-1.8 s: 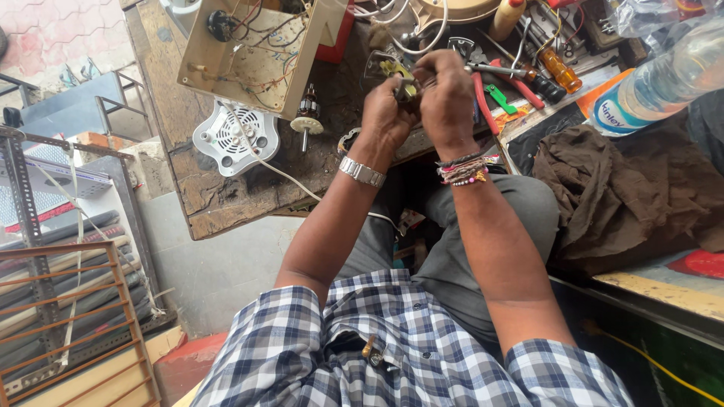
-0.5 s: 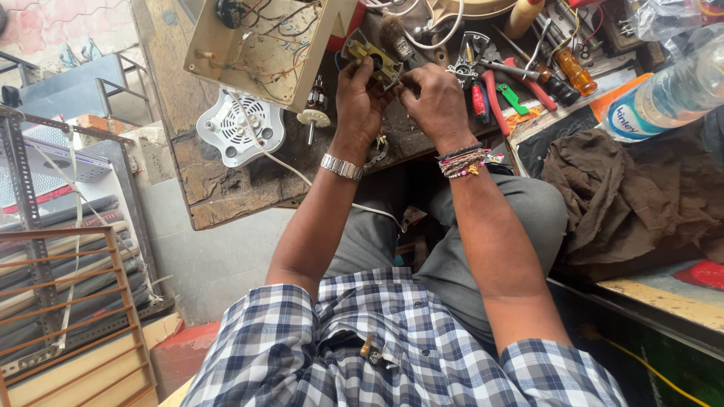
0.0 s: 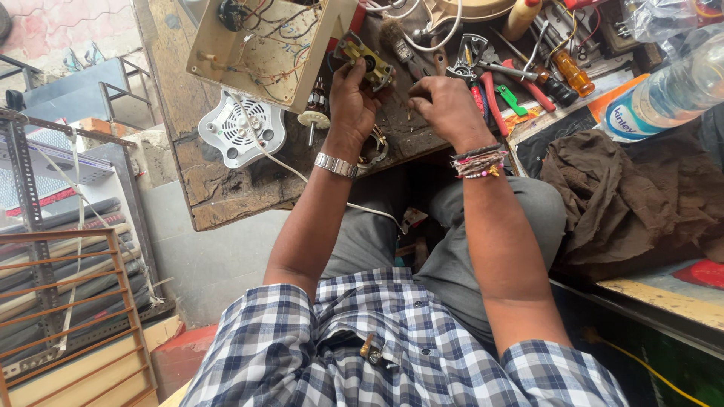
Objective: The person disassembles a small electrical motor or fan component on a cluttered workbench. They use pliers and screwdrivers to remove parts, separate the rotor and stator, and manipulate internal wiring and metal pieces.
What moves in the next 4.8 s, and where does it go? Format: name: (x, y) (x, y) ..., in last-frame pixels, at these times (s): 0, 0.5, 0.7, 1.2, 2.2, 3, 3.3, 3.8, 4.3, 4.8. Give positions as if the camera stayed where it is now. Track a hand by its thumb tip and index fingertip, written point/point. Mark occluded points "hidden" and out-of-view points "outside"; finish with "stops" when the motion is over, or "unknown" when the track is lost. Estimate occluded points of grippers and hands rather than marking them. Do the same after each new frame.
metal motor end bracket with yellow brush holder: (366, 61) (402, 81) (408, 83) (412, 86) (418, 77) (423, 71) (422, 72) (405, 92) stops
motor rotor with shaft and cream fan: (316, 107) (316, 107) (316, 107) (316, 107) (316, 107) (317, 104) (323, 104) (370, 102) (374, 104) (378, 102)
left hand: (359, 59)/(362, 57) (396, 79)/(401, 74) (403, 85)/(409, 78) (406, 82)/(408, 85) (338, 118)/(315, 90) (340, 120)/(308, 108) (331, 115)/(312, 93) (365, 119)/(369, 84) (364, 113)/(374, 87) (366, 113)/(372, 91)
right hand: (410, 101)/(412, 91) (416, 82)/(435, 38) (417, 80)/(429, 29) (411, 102)/(418, 45) (423, 72)/(436, 34) (429, 65)/(444, 28) (426, 68)/(439, 32) (411, 85)/(411, 51) (408, 87)/(406, 52) (405, 91)/(401, 57)

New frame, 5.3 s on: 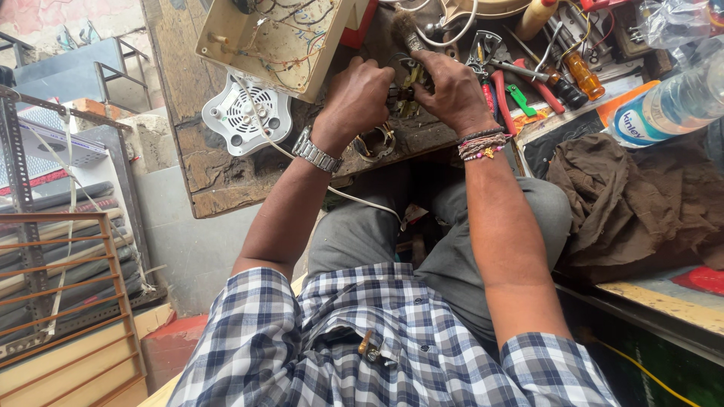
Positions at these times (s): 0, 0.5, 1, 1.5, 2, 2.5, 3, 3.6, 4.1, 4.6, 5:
left hand: (377, 101)/(382, 86) (377, 99)/(383, 85) (382, 105)/(387, 90) (382, 103)/(388, 91) (384, 100)/(395, 87) (393, 95)/(398, 88) (376, 101)/(386, 64) (411, 204)/(415, 201) (432, 176)/(424, 170) (427, 167)/(418, 164) (429, 164)/(420, 162)
right hand: (413, 84)/(415, 51) (413, 85)/(414, 51) (414, 85)/(410, 65) (417, 85)/(410, 65) (422, 96)/(416, 64) (426, 83)/(416, 67) (421, 77)/(415, 53) (489, 72)/(487, 63) (477, 77)/(474, 68) (475, 75)/(477, 66) (472, 75)/(471, 62)

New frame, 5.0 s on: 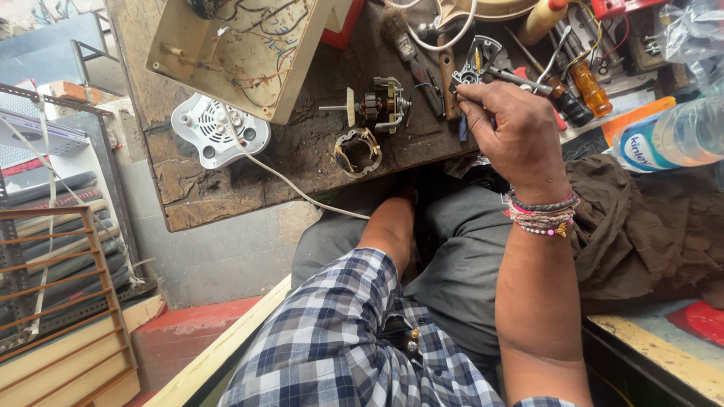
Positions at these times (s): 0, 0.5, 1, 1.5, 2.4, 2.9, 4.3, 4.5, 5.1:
metal motor end bracket with yellow brush holder: (391, 105) (391, 105) (391, 105) (391, 105) (395, 97) (380, 78) stops
motor rotor with shaft and cream fan: (366, 107) (366, 107) (366, 107) (366, 107) (382, 100) (366, 82) stops
left hand: (421, 167)/(412, 165) (427, 165)/(417, 164) (439, 170)/(430, 171) (385, 147)/(393, 148) (390, 120)/(391, 65) (383, 103)/(372, 54) (384, 97)/(371, 48) stops
right hand: (462, 102)/(462, 87) (454, 100)/(455, 83) (472, 92)/(475, 81) (410, 143)/(408, 135) (418, 101)/(420, 95) (396, 117)/(400, 110) (392, 102)/(398, 99) (392, 91)/(402, 88) (392, 106)/(393, 95)

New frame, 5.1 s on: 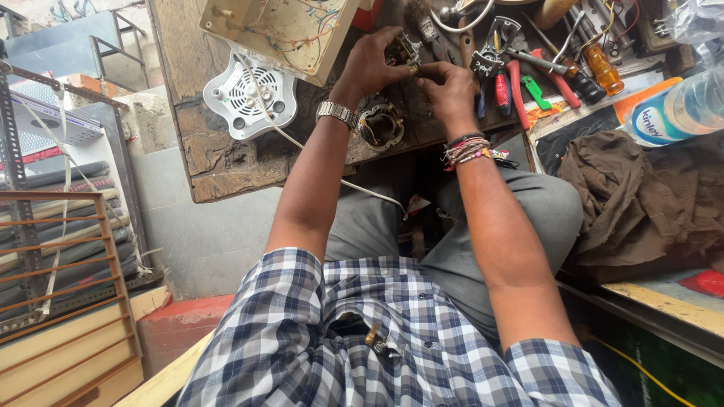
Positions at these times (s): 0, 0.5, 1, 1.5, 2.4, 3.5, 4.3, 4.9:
motor rotor with shaft and cream fan: (394, 54) (393, 51) (394, 53) (394, 52) (390, 49) (388, 49) (388, 81) (391, 74)
left hand: (410, 73)/(397, 25) (412, 69)/(396, 24) (410, 69)/(396, 25) (410, 71)/(397, 25) (409, 69)/(396, 26) (406, 70)/(397, 26) (410, 64)/(401, 38) (409, 52)/(394, 28)
right hand: (418, 80)/(419, 70) (423, 73)/(421, 67) (420, 74)/(418, 70) (420, 74)/(418, 69) (414, 67)/(416, 64) (411, 67)/(419, 58) (411, 67)/(415, 58) (423, 88)/(437, 67)

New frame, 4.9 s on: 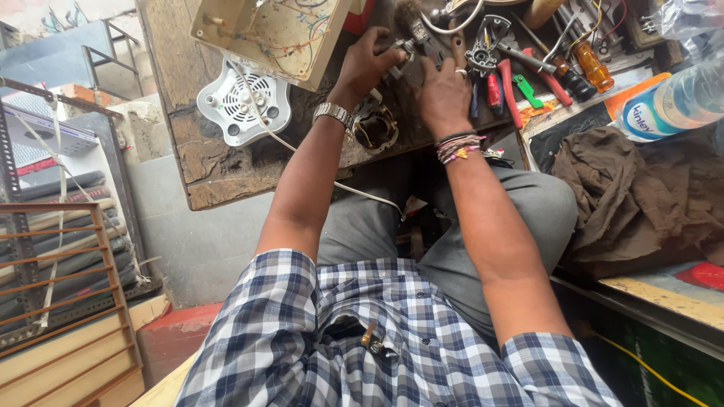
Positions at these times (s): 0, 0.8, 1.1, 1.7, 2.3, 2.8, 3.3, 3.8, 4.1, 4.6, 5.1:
left hand: (401, 54)/(386, 31) (384, 32)/(385, 34) (382, 32)/(386, 35) (386, 34)/(390, 34) (390, 38)/(392, 33) (390, 38)/(393, 30) (391, 39)/(392, 29) (393, 41)/(391, 28) (394, 41)/(392, 29) (398, 45)/(392, 31) (395, 51)/(401, 44)
right hand: (416, 89)/(429, 68) (418, 77)/(417, 73) (431, 55)/(425, 43) (408, 59)/(407, 51) (410, 56)/(409, 50) (415, 55)/(412, 50) (414, 58)/(413, 52) (412, 55)/(411, 50) (411, 56)/(414, 52) stops

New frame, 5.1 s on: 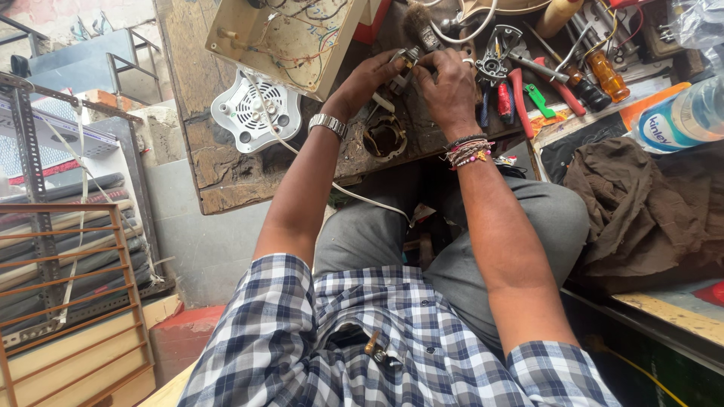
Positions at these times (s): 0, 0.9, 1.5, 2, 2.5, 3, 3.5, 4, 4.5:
metal motor end bracket with yellow brush holder: (406, 61) (407, 61) (409, 60) (408, 61) (411, 63) (419, 69) stops
motor rotor with shaft and cream fan: (389, 90) (392, 93) (393, 94) (392, 92) (395, 94) stops
left hand: (403, 62)/(409, 54) (402, 64)/(407, 53) (406, 63)/(415, 57) (404, 66)/(415, 56) (404, 67)/(406, 69) (413, 60)/(413, 68) (414, 54)/(413, 62) (415, 60)/(416, 63) (413, 68)/(420, 61)
right hand: (414, 67)/(423, 67) (412, 69)/(422, 71) (418, 67)/(422, 68) (417, 68)/(420, 70) (417, 70)/(419, 71) (424, 70)/(428, 72) (424, 80)/(430, 73) (424, 75)/(431, 68) (423, 72)/(428, 67)

